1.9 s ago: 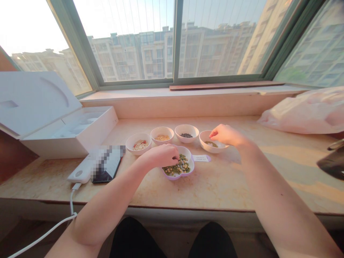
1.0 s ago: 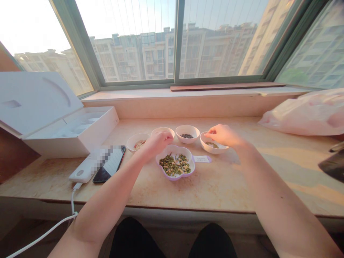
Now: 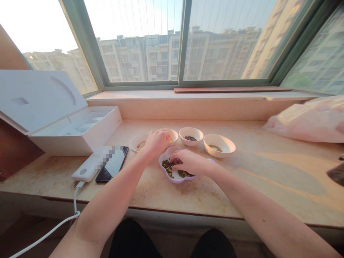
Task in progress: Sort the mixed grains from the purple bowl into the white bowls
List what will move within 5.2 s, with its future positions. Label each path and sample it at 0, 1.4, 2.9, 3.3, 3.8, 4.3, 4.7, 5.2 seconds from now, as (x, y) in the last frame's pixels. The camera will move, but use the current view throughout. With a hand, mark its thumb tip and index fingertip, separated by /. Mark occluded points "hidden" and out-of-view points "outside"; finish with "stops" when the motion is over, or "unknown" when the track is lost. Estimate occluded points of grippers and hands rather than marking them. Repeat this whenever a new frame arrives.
pinch of mixed grains: (173, 163) (186, 139) (198, 134) hidden hidden hidden hidden hidden
left hand: (167, 137)/(168, 143) (173, 143)/(177, 147) (175, 150)/(189, 150) (183, 145)/(190, 144) (175, 145)/(185, 142) (176, 166)/(176, 168) (174, 160)/(180, 167) (178, 153)/(186, 155)
right hand: (173, 169)/(173, 169) (183, 144)/(183, 143) (198, 137)/(196, 137) (182, 147)/(185, 152) (184, 144)/(188, 145) (210, 138)/(211, 140) (215, 143)/(214, 143) (213, 143)/(214, 144)

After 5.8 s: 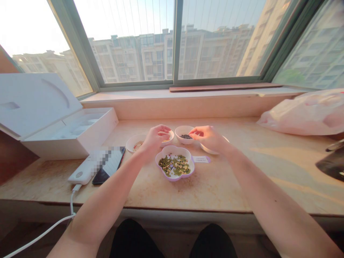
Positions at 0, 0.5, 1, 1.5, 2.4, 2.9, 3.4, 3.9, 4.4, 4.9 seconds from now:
pinch of mixed grains: hidden hidden hidden (171, 157) (172, 156) (172, 152) (187, 131) hidden hidden hidden
left hand: (168, 137)/(170, 132) (161, 134)/(167, 132) (163, 135)/(169, 133) (163, 135)/(169, 131) (163, 136)/(169, 133) (166, 137)/(172, 136) (167, 159)/(175, 162) (167, 159)/(174, 165) (168, 159)/(175, 162) (175, 140)/(169, 132)
right hand: (190, 136)/(189, 138) (168, 178)/(163, 165) (164, 166)/(164, 167) (171, 161)/(165, 164) (169, 160)/(166, 164) (172, 154)/(167, 156) (189, 133)/(183, 132) (189, 134)/(184, 131) (188, 134)/(185, 131) (181, 135)/(178, 136)

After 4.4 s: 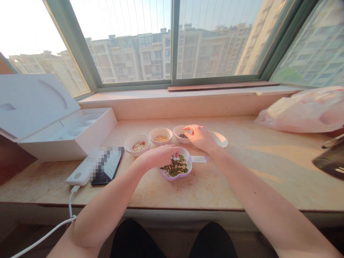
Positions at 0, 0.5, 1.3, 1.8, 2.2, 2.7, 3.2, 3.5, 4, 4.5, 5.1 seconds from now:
pinch of mixed grains: hidden hidden hidden hidden (175, 161) (174, 158) (177, 141) (177, 141) (203, 121) (208, 131) hidden
left hand: (167, 158)/(173, 161) (173, 139)/(167, 132) (174, 147)/(177, 146) (176, 171)/(177, 162) (172, 163)/(172, 169) (174, 166)/(174, 164) (183, 146)/(178, 148) (179, 143)/(177, 145) (177, 147)/(181, 149) (181, 172)/(178, 166) (176, 162)/(177, 168)
right hand: (186, 133)/(183, 130) (179, 135)/(176, 135) (188, 127)/(188, 132) (208, 142)/(207, 143) (209, 143)/(208, 144) (206, 140)/(206, 139) (182, 148)/(179, 149) (176, 142)/(179, 148) (201, 118)/(201, 123) (208, 133)/(209, 133) (206, 138)/(207, 138)

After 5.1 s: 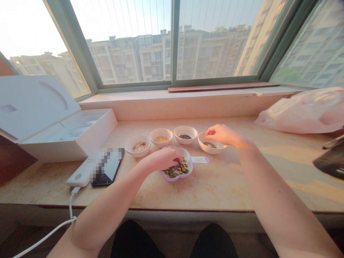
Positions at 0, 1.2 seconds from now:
left hand: (177, 162)/(178, 168) (176, 141)/(178, 135)
right hand: (207, 138)/(207, 139) (175, 140)/(177, 145)

